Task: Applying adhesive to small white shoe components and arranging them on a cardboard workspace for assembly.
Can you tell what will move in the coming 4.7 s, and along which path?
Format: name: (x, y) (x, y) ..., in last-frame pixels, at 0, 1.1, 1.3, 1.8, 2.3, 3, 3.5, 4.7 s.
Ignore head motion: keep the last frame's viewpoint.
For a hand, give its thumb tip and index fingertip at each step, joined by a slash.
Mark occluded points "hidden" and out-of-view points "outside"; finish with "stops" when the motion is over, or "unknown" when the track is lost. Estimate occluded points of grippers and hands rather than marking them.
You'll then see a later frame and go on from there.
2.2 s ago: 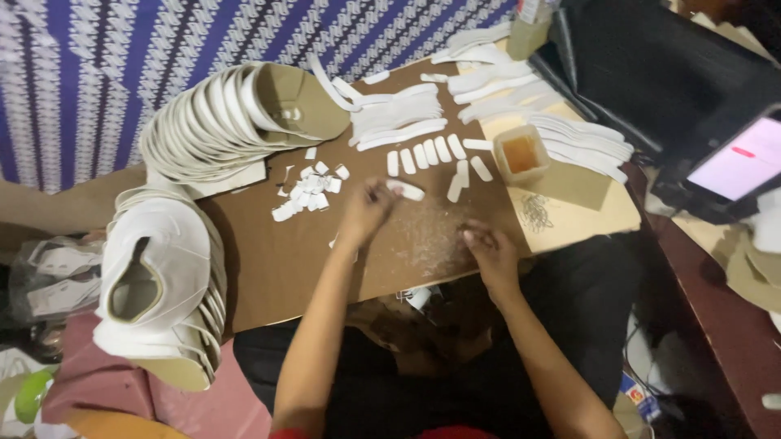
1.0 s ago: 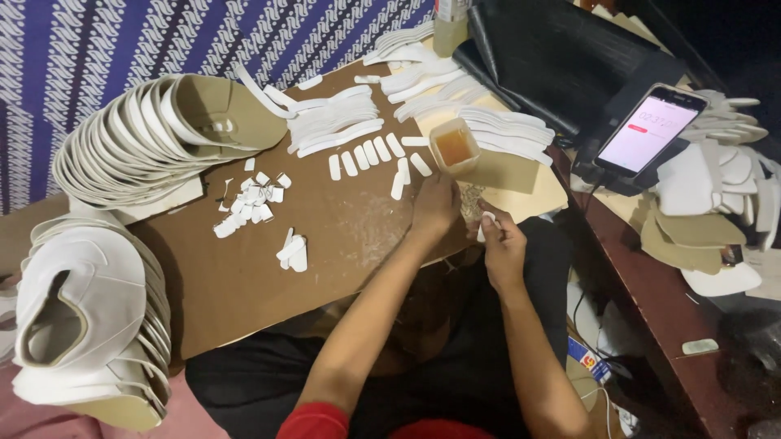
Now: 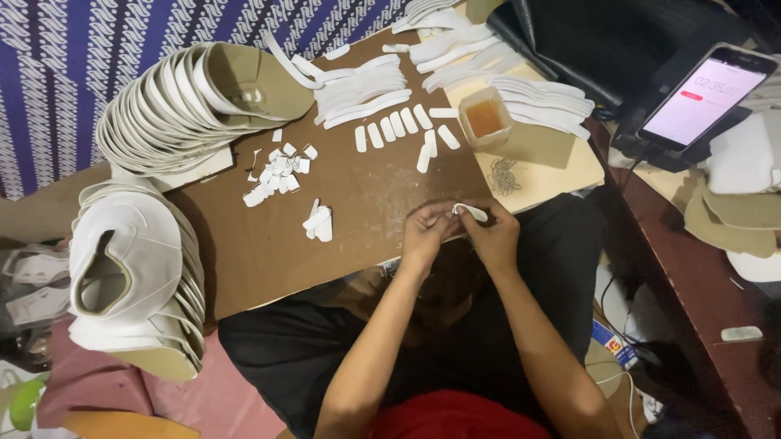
small white rounded strip: (470, 212) (455, 223) (451, 223) (437, 227) (426, 221) (430, 224) stops
left hand: (453, 214)/(455, 203) (439, 219)/(438, 221) (437, 218)/(436, 220) (461, 239)/(440, 218) (436, 225)/(427, 210) (437, 231)/(424, 212) (431, 230)/(421, 227) (432, 231)/(422, 227)
right hand: (457, 210)/(464, 203) (442, 230)/(451, 208) (443, 232)/(452, 207) (437, 233)/(437, 201) (435, 235)/(439, 204) (440, 228)/(444, 210) (441, 230)/(448, 213) (435, 233)/(441, 211)

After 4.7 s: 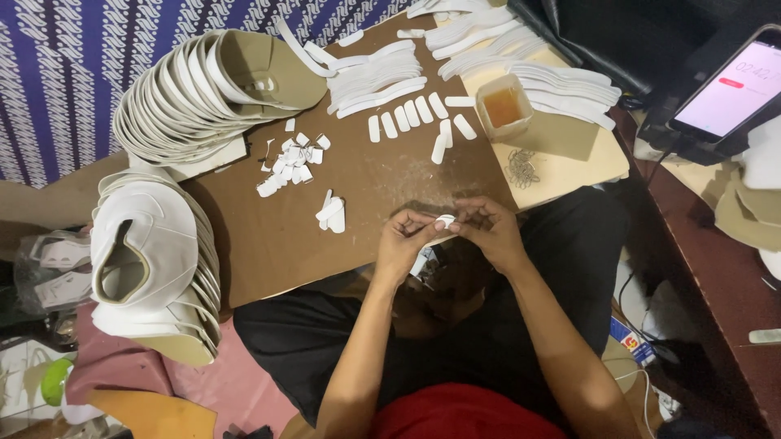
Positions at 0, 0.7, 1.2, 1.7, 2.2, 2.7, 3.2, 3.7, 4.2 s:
small white rounded strip: (445, 221) (446, 225) (445, 227) (442, 232) (445, 231) (441, 230) (434, 227) (428, 224) (437, 227)
left hand: (447, 225)/(435, 220) (438, 229)/(440, 215) (433, 227)/(440, 218) (435, 231)/(439, 228) (443, 236)/(443, 226) (439, 229)/(439, 224) (445, 227)/(443, 221) (447, 227)/(441, 223) (425, 218)/(432, 219)

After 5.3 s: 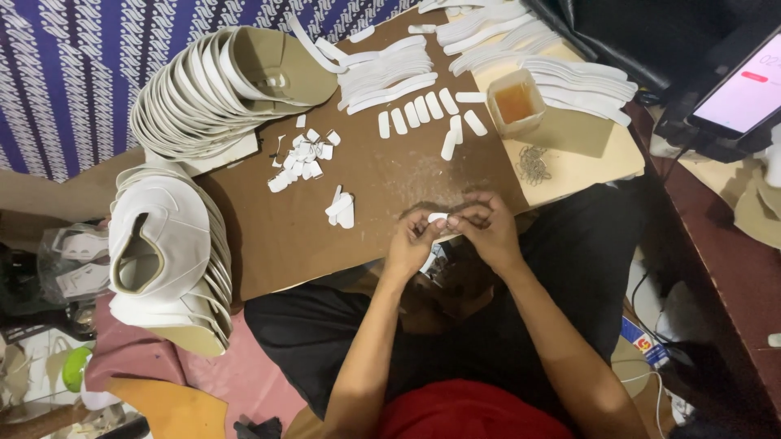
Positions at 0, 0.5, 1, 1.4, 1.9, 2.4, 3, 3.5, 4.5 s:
left hand: (448, 220)/(444, 223) (449, 218)/(447, 218) (445, 217)/(440, 220) (434, 215)/(444, 219) (436, 214)/(440, 216) (440, 217)/(439, 221) (440, 216)/(437, 222) (421, 210)/(435, 221) (438, 215)/(434, 222)

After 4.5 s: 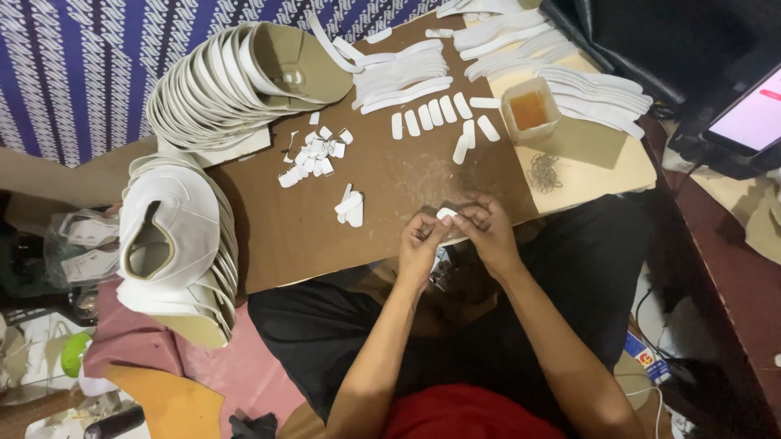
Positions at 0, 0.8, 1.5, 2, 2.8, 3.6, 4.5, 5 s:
small white rounded strip: (447, 215) (367, 161) (345, 137) stops
small white rounded strip: (397, 126) (397, 126) (394, 122) (391, 125) (578, 182) (574, 186) (576, 190) (521, 190)
left hand: (448, 217)/(443, 224) (363, 159)/(366, 160) (398, 133)/(391, 127) (394, 135)/(387, 136) (517, 172)/(516, 161) (531, 176)/(525, 170) (531, 176)/(524, 171) (494, 184)/(493, 177)
right hand: (455, 216)/(467, 195) (443, 205)/(456, 188) (449, 206)/(457, 186) (451, 207)/(455, 188) (590, 179)/(599, 165) (572, 180)/(577, 174) (571, 180)/(575, 175) (520, 186)/(524, 180)

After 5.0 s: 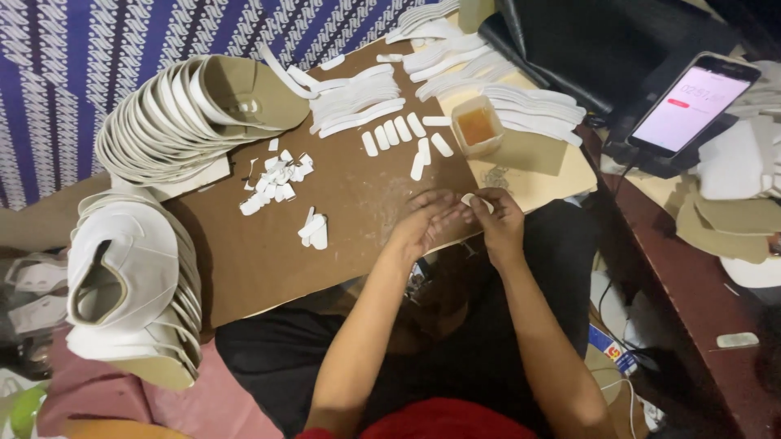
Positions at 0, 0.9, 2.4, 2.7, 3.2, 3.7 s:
small white rounded strip: (477, 202) (465, 211) (443, 220) (442, 224) (439, 229) (427, 228)
small metal ring: hidden (447, 213) (431, 223) (428, 225) stops
left hand: (451, 198)/(450, 191) (445, 215)/(444, 209) (431, 222)/(429, 219) (427, 227)/(427, 226) (423, 227)/(424, 231) (412, 219)/(415, 226)
right hand: (475, 198)/(479, 193) (449, 212)/(462, 201) (437, 220)/(447, 206) (420, 234)/(431, 211) stops

